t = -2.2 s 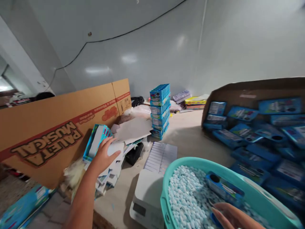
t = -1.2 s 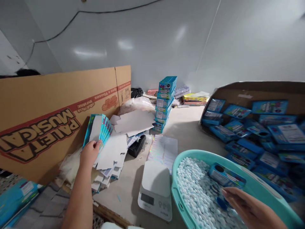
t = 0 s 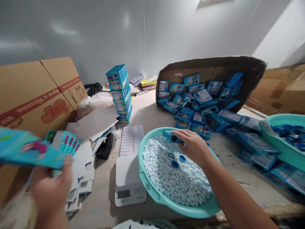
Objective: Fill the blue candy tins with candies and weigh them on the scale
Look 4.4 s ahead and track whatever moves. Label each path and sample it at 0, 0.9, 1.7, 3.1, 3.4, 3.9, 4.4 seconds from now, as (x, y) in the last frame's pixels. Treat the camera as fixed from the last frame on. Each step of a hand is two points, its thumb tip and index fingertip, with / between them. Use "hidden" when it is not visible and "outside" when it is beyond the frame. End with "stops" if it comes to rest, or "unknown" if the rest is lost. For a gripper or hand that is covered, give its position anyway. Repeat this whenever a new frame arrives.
blue candy tin: (174, 137) (180, 136) (169, 142) (162, 149) (161, 149) (158, 153) (156, 149)
white digital scale: (130, 179) (130, 179) (107, 180) stops
bunch of blue round caps: (176, 160) (176, 160) (176, 160) (177, 160) (178, 162) (288, 133) hidden
right hand: (180, 141)/(170, 133) (178, 137)/(176, 129) (167, 147)/(164, 132) (180, 162)/(172, 161) (180, 163)/(175, 162) (285, 130)/(282, 131) (210, 144)/(203, 141)

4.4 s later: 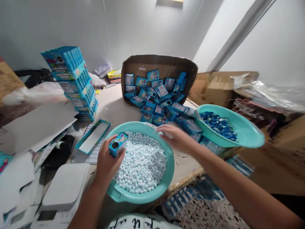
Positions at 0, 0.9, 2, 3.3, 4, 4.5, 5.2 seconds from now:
blue candy tin: (118, 144) (123, 140) (127, 142) (129, 147) (127, 147) (126, 147) (122, 146)
handful of white candies: hidden hidden (136, 125) (126, 134) (117, 138) (115, 141) (121, 139)
left hand: (122, 147)/(116, 137) (119, 148)/(119, 135) (123, 150)/(123, 136) (123, 153)/(125, 139) (122, 152)/(124, 142) (122, 152)/(123, 139) (119, 147)/(118, 137)
right hand: (162, 131)/(158, 129) (127, 138)/(123, 145) (136, 115)/(136, 116) (126, 122)/(127, 125) (120, 128)/(120, 136) (118, 130)/(120, 138) (120, 132)/(124, 137)

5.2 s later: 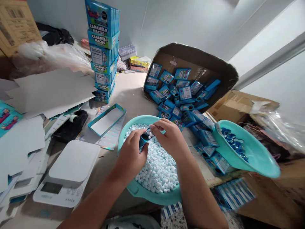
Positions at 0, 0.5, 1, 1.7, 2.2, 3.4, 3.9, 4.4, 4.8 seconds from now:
blue candy tin: (144, 139) (144, 139) (144, 139) (141, 140) (146, 137) (70, 150) stops
left hand: (145, 141)/(147, 130) (146, 142)/(147, 129) (145, 142)/(146, 130) (137, 139)/(138, 119) (112, 136)/(117, 133) (64, 197)/(59, 186) unknown
right hand: (151, 125)/(152, 132) (147, 128)/(149, 135) (149, 126)/(147, 132) (141, 144)/(138, 129) (145, 139)/(146, 131) (97, 99)/(105, 106) (127, 96)/(129, 95) (138, 106)/(139, 109) (139, 148)/(137, 139)

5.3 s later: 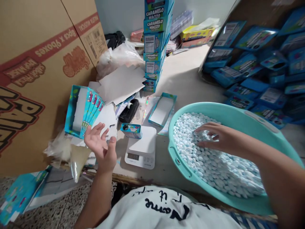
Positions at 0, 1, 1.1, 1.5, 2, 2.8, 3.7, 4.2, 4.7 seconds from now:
blue candy tin: (131, 130) (147, 110) (157, 101) (178, 89) (176, 89) (177, 93) (171, 95) stops
left hand: (113, 136)/(91, 125) (143, 114)/(150, 105) (154, 103)/(160, 95) (177, 89)/(184, 83) (175, 89)/(181, 83) (175, 93)/(181, 86) (173, 97)/(170, 95) unknown
right hand: (196, 141)/(194, 133) (204, 137)/(198, 129) (207, 137)/(200, 129) (215, 142)/(207, 133) (213, 143)/(206, 134) (209, 143)/(204, 131) (209, 146)/(206, 131) outside/(302, 105) unknown

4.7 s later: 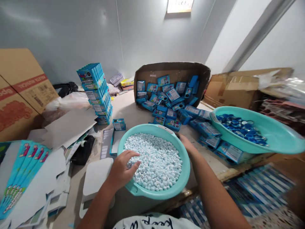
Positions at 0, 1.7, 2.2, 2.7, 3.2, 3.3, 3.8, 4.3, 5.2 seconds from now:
blue candy tin: hidden (139, 139) (132, 137) (139, 143) (138, 146) (139, 146) (138, 147) stops
handful of white candies: hidden hidden (150, 139) (151, 126) (149, 131) (149, 132) (147, 133) (143, 134) (135, 137)
left hand: (139, 161)/(141, 157) (135, 148)/(133, 133) (133, 146)/(128, 135) (136, 150)/(136, 139) (137, 150)/(137, 141) stops

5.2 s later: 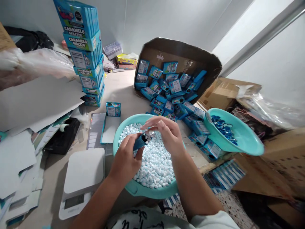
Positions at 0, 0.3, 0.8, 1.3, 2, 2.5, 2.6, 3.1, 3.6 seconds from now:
right hand: (158, 120)/(146, 127) (148, 127)/(146, 130) (143, 134)/(142, 138) (143, 132)/(142, 134) (169, 119)/(172, 119) (154, 142)/(150, 139) (149, 144)/(147, 141) (146, 134)/(137, 143) unknown

